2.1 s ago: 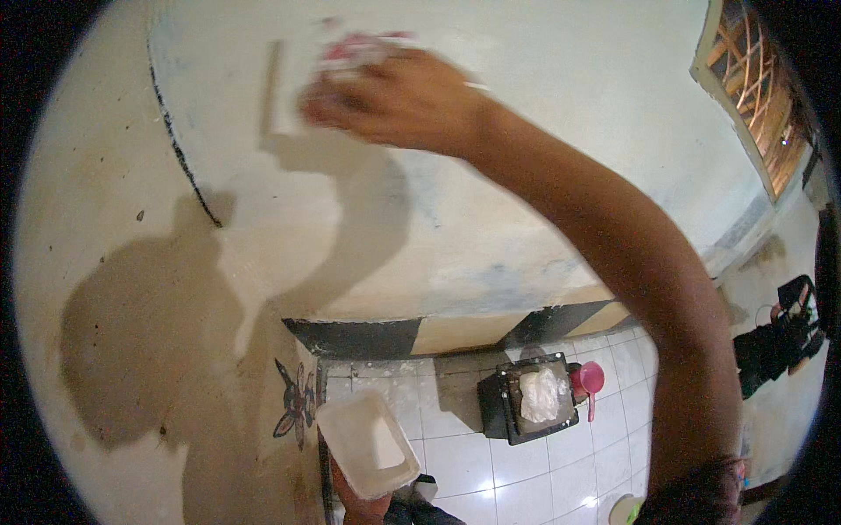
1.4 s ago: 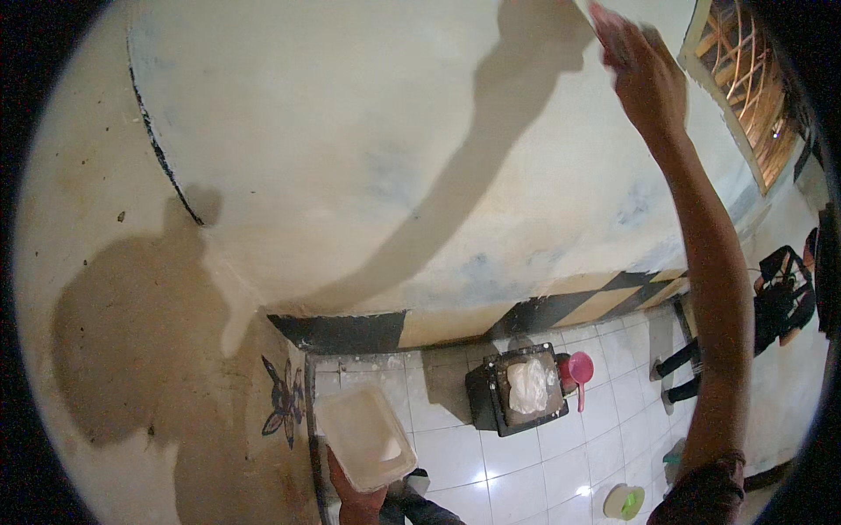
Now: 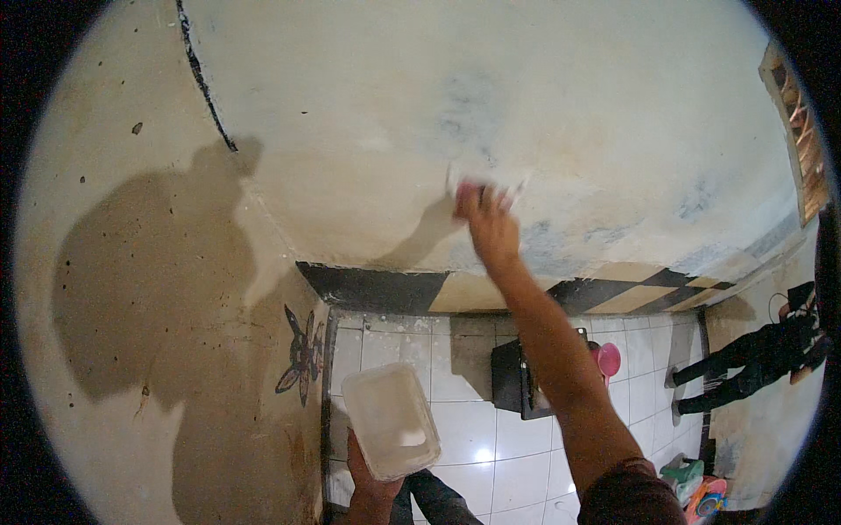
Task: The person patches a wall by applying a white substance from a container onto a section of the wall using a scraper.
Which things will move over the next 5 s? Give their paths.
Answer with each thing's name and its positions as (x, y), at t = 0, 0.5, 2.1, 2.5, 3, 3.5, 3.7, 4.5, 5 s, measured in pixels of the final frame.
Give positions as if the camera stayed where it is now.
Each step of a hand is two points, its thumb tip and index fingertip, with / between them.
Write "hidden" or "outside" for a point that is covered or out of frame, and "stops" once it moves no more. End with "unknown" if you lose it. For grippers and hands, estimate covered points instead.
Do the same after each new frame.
red plastic scraper: (486, 190) (563, 218) (549, 153) (313, 199) (295, 127) (456, 404) (518, 428) (572, 421) (552, 417)
white rectangular putty container: (390, 421) (365, 424) (365, 432) (367, 434) (342, 448) (348, 445) (348, 435) (498, 424) (545, 431)
left hand: (350, 427)/(375, 407) (328, 437)/(351, 413) (326, 442)/(348, 420) (327, 446)/(350, 423) (327, 476)/(325, 446) (311, 453)/(334, 429) (307, 440)/(335, 416) (433, 433)/(491, 393) (473, 433)/(539, 392)
right hand: (470, 215)/(468, 187) (536, 230)/(547, 228) (524, 163)/(538, 155) (319, 247)/(317, 220) (273, 157)/(302, 130) (463, 404)/(464, 390) (539, 427)/(530, 419) (615, 426)/(596, 413) (594, 411)/(578, 399)

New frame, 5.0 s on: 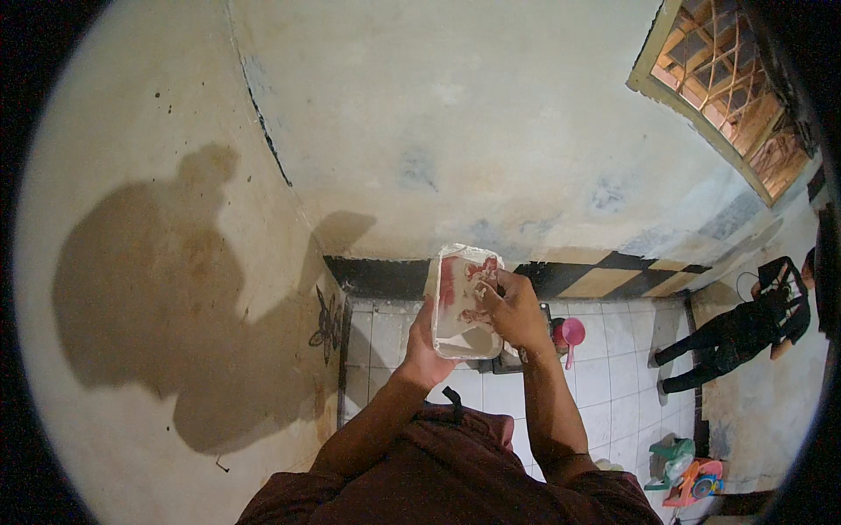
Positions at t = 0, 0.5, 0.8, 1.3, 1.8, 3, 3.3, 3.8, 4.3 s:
red plastic scraper: (465, 291) (470, 303) (463, 299) (467, 291) (488, 272) (458, 304) (449, 306) (473, 291) (486, 300)
white rectangular putty container: (467, 304) (461, 306) (464, 310) (457, 307) (440, 304) (446, 312) (450, 317) (436, 308) (437, 304)
left hand: (429, 296)/(464, 287) (424, 299)/(460, 291) (427, 305)/(461, 298) (418, 301)/(459, 293) (399, 297)/(444, 290) (409, 309)/(445, 300) (413, 311)/(448, 304) (396, 309)/(436, 299) (400, 302)/(438, 293)
right hand: (483, 287)/(480, 287) (487, 297)/(481, 294) (482, 302)/(476, 300) (487, 293)/(480, 293) (518, 288)/(507, 292) (478, 302)/(474, 304) (463, 306)/(456, 309) (490, 318)/(488, 303) (504, 317)/(496, 305)

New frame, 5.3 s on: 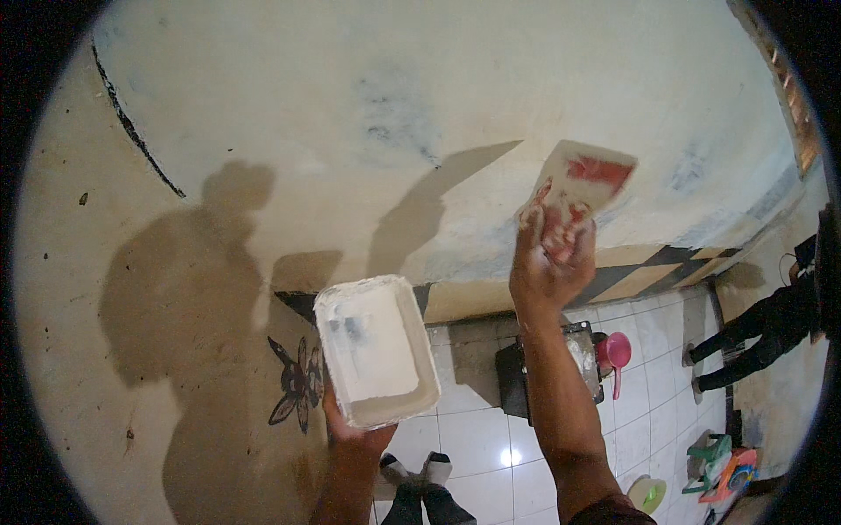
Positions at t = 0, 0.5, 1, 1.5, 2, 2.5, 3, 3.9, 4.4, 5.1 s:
red plastic scraper: (578, 190) (564, 154) (597, 148) (606, 139) (592, 162) (577, 97) (533, 119) (641, 150) (477, 226) (413, 373)
white rectangular putty container: (376, 350) (369, 361) (372, 366) (374, 375) (376, 379) (361, 381) (349, 393) (374, 374) (368, 365) (383, 363)
left hand: (332, 372)/(360, 343) (324, 378)/(349, 346) (325, 379)/(356, 355) (326, 383)/(364, 365) (324, 390)/(365, 370) (320, 387)/(351, 366) (310, 400)/(337, 377) (329, 380)/(361, 361) (326, 369)/(357, 345) (340, 365)/(373, 345)
right hand: (532, 212)/(550, 219) (539, 193)/(537, 194) (584, 179)/(579, 173) (598, 178)/(598, 172) (585, 196)/(586, 194) (552, 115)/(563, 105) (524, 169)/(526, 167) (613, 170)/(615, 159) (463, 270)/(468, 240) (438, 376)/(429, 366)

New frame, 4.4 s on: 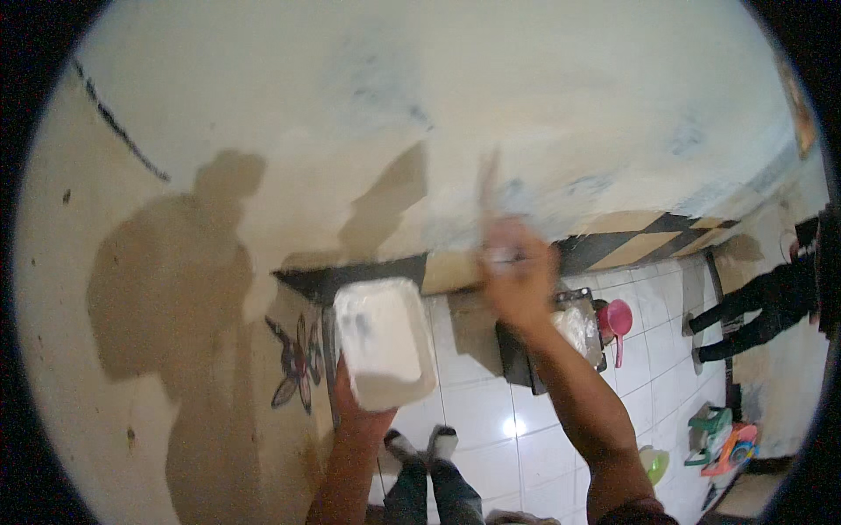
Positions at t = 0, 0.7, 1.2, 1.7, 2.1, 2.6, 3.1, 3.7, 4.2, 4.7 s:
red plastic scraper: (491, 203) (430, 350) (433, 348) (513, 335) (558, 306) (614, 144) (605, 122) (652, 142) (496, 112) (568, 124)
white rectangular putty container: (384, 343) (399, 340) (430, 346) (495, 342) (496, 328) (456, 336) (452, 340) (453, 341) (447, 345) (438, 349)
left hand: (342, 350)/(372, 323) (356, 345)/(388, 323) (386, 345)/(421, 326) (454, 343)/(485, 325) (459, 344)/(477, 315) (414, 349)/(440, 323) (414, 356)/(437, 326) (411, 354)/(442, 329) (410, 362)/(437, 332) (400, 362)/(422, 337)
right hand: (477, 249)/(482, 218) (454, 353)/(445, 343) (457, 351)/(447, 347) (543, 338)/(531, 332) (584, 315)/(573, 300) (585, 175)/(601, 175) (582, 150)/(585, 149) (635, 167)/(637, 161) (484, 161)/(491, 140) (556, 158)/(561, 156)

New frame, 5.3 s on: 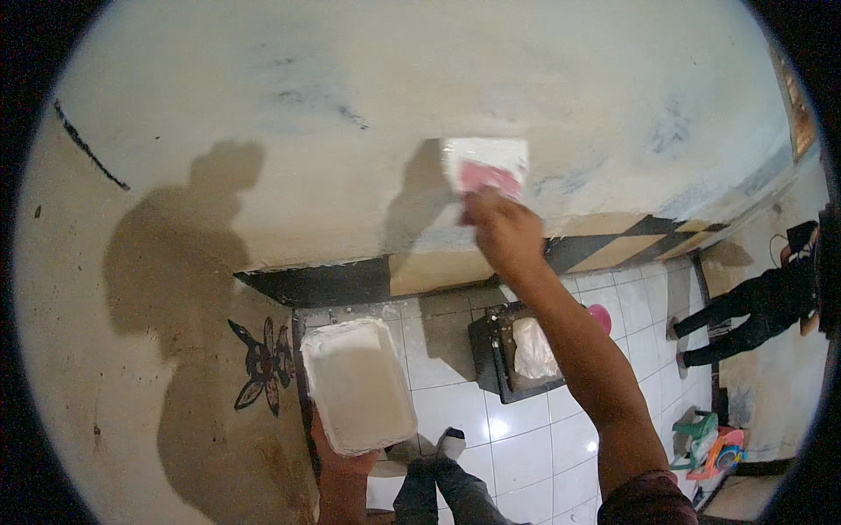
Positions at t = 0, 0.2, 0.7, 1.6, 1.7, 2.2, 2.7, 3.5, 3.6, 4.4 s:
red plastic scraper: (485, 171) (614, 144) (519, 175) (584, 107) (580, 55) (528, 312) (525, 328) (464, 354) (464, 354) (460, 338)
white rectangular putty container: (357, 386) (358, 387) (358, 383) (358, 384) (358, 379) (395, 355) (436, 350) (447, 344) (448, 343) (453, 352)
left hand: (319, 398)/(345, 374) (319, 403)/(346, 379) (318, 397)/(347, 371) (318, 390)/(345, 367) (322, 388)/(347, 365) (349, 367)/(376, 341) (393, 359)/(430, 335) (412, 347)/(439, 324) (412, 347)/(439, 324) (433, 372)/(437, 335)
right hand: (483, 205)/(479, 195) (590, 156)/(592, 156) (494, 184)/(501, 199) (558, 152)/(554, 148) (565, 120)/(558, 117) (546, 339)/(555, 312) (560, 338)/(554, 321) (492, 357)/(487, 350) (491, 356)/(486, 349) (482, 346)/(479, 349)

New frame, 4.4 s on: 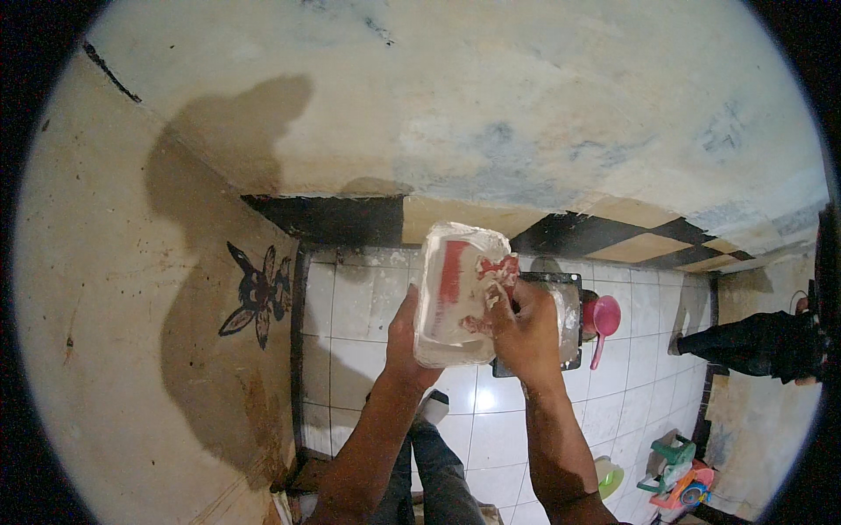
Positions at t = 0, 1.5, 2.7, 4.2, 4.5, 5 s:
red plastic scraper: (470, 282) (557, 216) (662, 126) (588, 79) (673, 135) (711, 162)
white rectangular putty container: (460, 295) (437, 292) (421, 298) (339, 326) (326, 329) (317, 335)
left hand: (436, 312)/(446, 276) (392, 295)/(425, 273) (372, 300)/(408, 282) (290, 333)/(326, 312) (279, 336)/(311, 310) (275, 343)/(304, 324)
right hand: (493, 294)/(489, 299) (571, 244)/(564, 223) (646, 155)/(647, 152) (569, 120)/(579, 119) (671, 152)/(666, 156) (696, 169)/(700, 161)

